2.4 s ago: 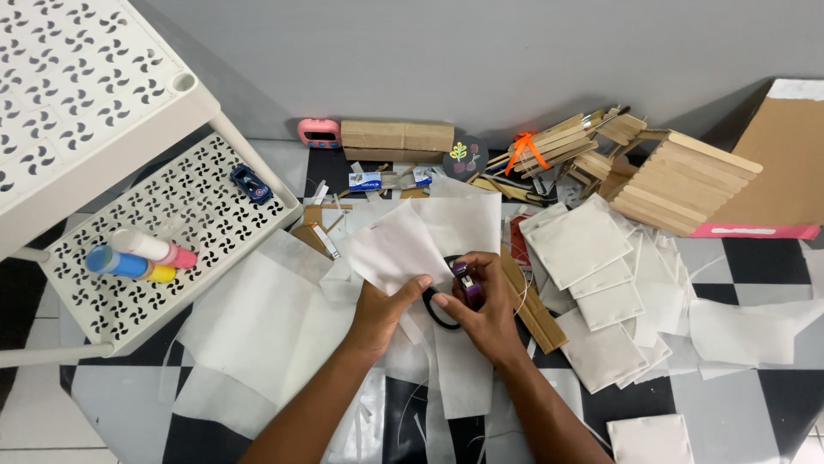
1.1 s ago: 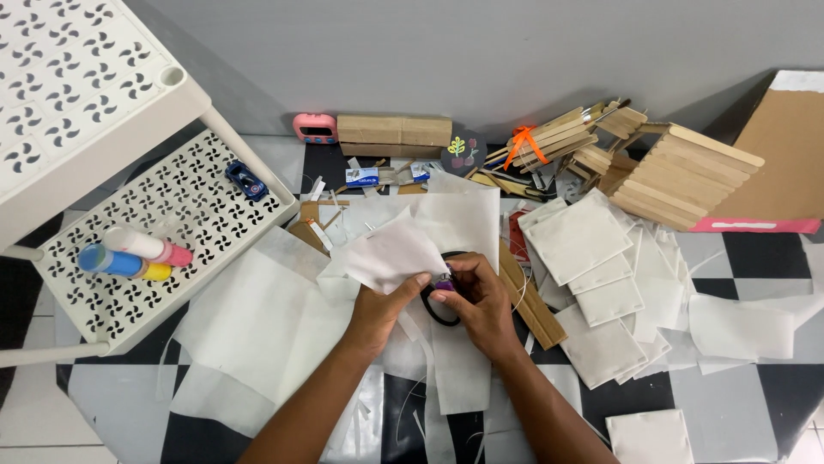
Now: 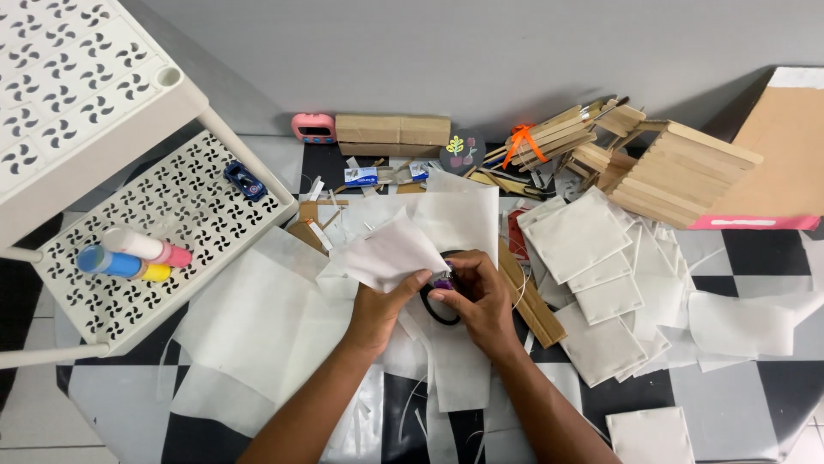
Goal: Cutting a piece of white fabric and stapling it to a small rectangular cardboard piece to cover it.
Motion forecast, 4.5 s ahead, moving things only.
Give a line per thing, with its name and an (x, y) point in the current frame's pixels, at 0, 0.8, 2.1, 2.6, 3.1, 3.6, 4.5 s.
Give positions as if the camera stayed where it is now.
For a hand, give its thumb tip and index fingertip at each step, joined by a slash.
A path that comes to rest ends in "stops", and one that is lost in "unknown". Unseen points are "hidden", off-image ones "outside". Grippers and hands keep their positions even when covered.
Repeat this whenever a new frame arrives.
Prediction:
small purple stapler: (443, 280) (488, 267) (481, 273) (479, 276) (478, 278) (455, 272) (446, 272)
left hand: (432, 277)/(410, 240) (430, 278)/(411, 240) (444, 283)/(426, 247) (433, 285)/(422, 249) (430, 280)/(418, 246) (431, 275)/(412, 237) (422, 275)/(407, 236)
right hand: (430, 293)/(449, 265) (454, 266)/(470, 257) (457, 269)/(457, 264) (459, 266)/(453, 272) (445, 274)/(451, 273) (452, 279)/(448, 250) (440, 285)/(445, 261)

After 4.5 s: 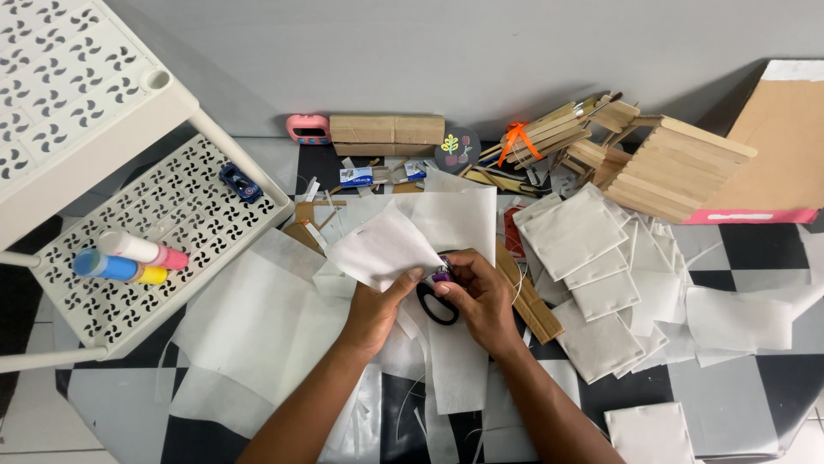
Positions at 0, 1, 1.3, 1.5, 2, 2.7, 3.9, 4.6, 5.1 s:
white fabric-covered cardboard piece: (384, 249) (386, 248) (388, 242) (391, 256) (420, 266) (402, 246) (388, 238) stops
small purple stapler: (442, 272) (442, 274) (448, 268) (489, 276) (499, 272) (488, 271) (461, 284) (460, 294) (443, 302)
left hand: (419, 275)/(403, 236) (420, 278)/(408, 245) (416, 265)/(406, 232) (411, 269)/(397, 235) (386, 268)/(325, 222) (421, 278)/(423, 282) (428, 274)/(405, 246) (434, 277)/(411, 247) (433, 269)/(405, 239)
right hand: (436, 285)/(441, 260) (440, 280)/(439, 263) (444, 276)/(442, 257) (463, 274)/(468, 265) (475, 266)/(475, 266) (462, 265)/(463, 263) (430, 278)/(433, 271) (436, 275)/(442, 275) (437, 276)/(432, 275)

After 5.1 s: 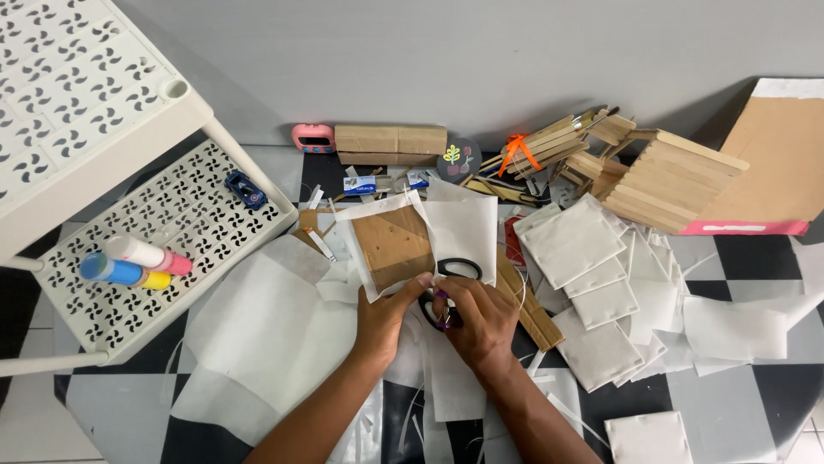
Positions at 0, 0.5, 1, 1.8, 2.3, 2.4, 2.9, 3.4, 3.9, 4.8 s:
white fabric-covered cardboard piece: (390, 245) (378, 243) (380, 249) (384, 251) (389, 246) (406, 230) (394, 235) (389, 227) (410, 238) (408, 239)
small purple stapler: (445, 309) (433, 317) (462, 292) (455, 289) (459, 291) (476, 292) (437, 304) (449, 294) (465, 277) (468, 278)
left hand: (435, 277)/(407, 247) (422, 277)/(405, 247) (439, 275)/(392, 250) (428, 270)/(377, 259) (429, 278)/(414, 253) (421, 272)/(417, 255) (426, 270)/(425, 278) (416, 266)/(415, 268) (429, 280)/(425, 274) (433, 276)/(433, 259)
right hand: (439, 283)/(434, 283) (431, 290)/(423, 287) (429, 284)/(438, 280) (427, 283)/(432, 276) (431, 286)/(437, 284) (447, 280)/(455, 281) (429, 293)/(433, 284) (430, 280)/(439, 269) (435, 274)/(446, 275) (433, 278)/(444, 283)

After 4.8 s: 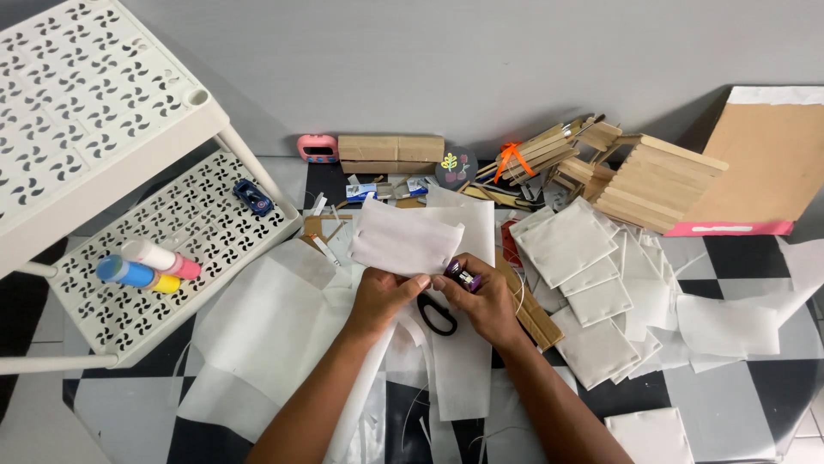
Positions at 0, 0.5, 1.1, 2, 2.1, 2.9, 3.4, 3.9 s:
small purple stapler: (463, 276) (457, 277) (434, 284) (432, 284) (433, 285) (431, 284) (432, 282) (488, 263)
left hand: (430, 274)/(430, 259) (427, 276)/(414, 252) (420, 272)/(408, 251) (426, 279)/(420, 258) (425, 279)/(420, 258) (420, 272)/(419, 264) (420, 265)/(414, 257) (405, 265)/(404, 250)
right hand: (430, 276)/(441, 282) (428, 282)/(437, 279) (425, 299)/(434, 267) (416, 294)/(423, 263) (418, 295)/(423, 264) (423, 294)/(435, 284) (414, 285)/(424, 273) (457, 260)/(463, 254)

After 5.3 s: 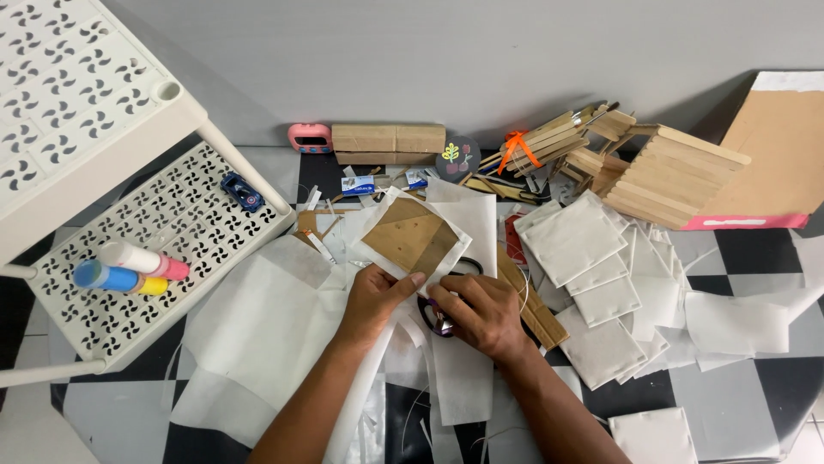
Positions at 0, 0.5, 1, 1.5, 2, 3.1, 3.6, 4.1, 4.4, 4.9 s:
white fabric-covered cardboard piece: (413, 236) (397, 242) (388, 253) (386, 256) (392, 262) (402, 246) (381, 238) (374, 243) (375, 247) (376, 250)
small purple stapler: (442, 318) (440, 318) (451, 297) (458, 286) (465, 284) (448, 306) (453, 279) (434, 275) (429, 277) (427, 283)
left hand: (430, 271)/(425, 274) (423, 274)/(417, 248) (423, 275)/(406, 240) (427, 272)/(404, 236) (437, 285)/(423, 248) (413, 275)/(415, 254) (423, 270)/(411, 254) stops
right hand: (433, 303)/(431, 294) (428, 296)/(425, 291) (432, 280)/(434, 279) (431, 278)/(440, 271) (436, 276)/(441, 278) (435, 292)/(437, 289) (436, 288)/(449, 257) (425, 287)/(429, 259) (420, 294)/(426, 261) (420, 296)/(425, 270)

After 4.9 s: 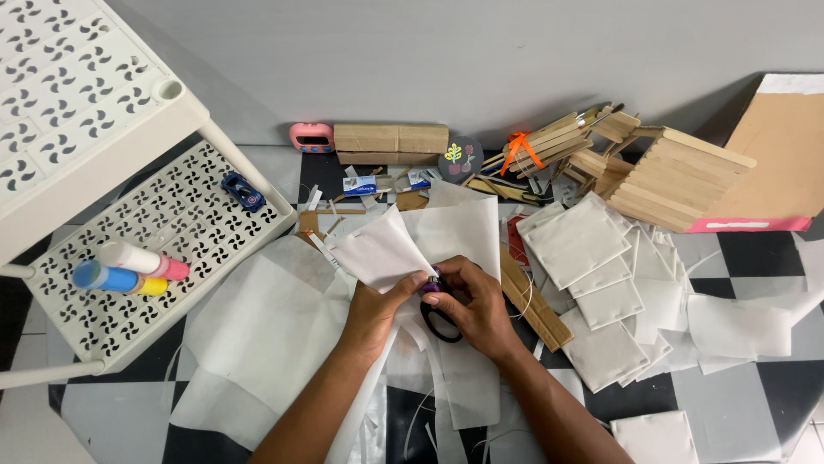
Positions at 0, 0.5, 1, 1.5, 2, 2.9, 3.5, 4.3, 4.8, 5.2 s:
white fabric-covered cardboard piece: (381, 251) (383, 251) (395, 238) (438, 267) (433, 267) (415, 276) (398, 255) (390, 253) stops
small purple stapler: (431, 285) (432, 283) (443, 272) (515, 263) (501, 277) (492, 275) (470, 287) (466, 298) (445, 311) (447, 313)
left hand: (424, 271)/(421, 256) (424, 272)/(420, 254) (416, 265)/(403, 239) (425, 294)/(423, 243) (398, 265)/(411, 239) (468, 314)/(450, 263) (449, 290)/(424, 254) (437, 281)/(421, 260) (427, 277)/(407, 252) (427, 275)/(408, 247)
right hand: (424, 298)/(429, 272) (422, 296)/(426, 276) (440, 274)/(435, 264) (486, 258)/(491, 244) (473, 270)/(475, 254) (467, 266)/(469, 265) (441, 278)/(447, 280) (439, 284)/(449, 279) (432, 293)/(431, 287) (440, 294)/(430, 290)

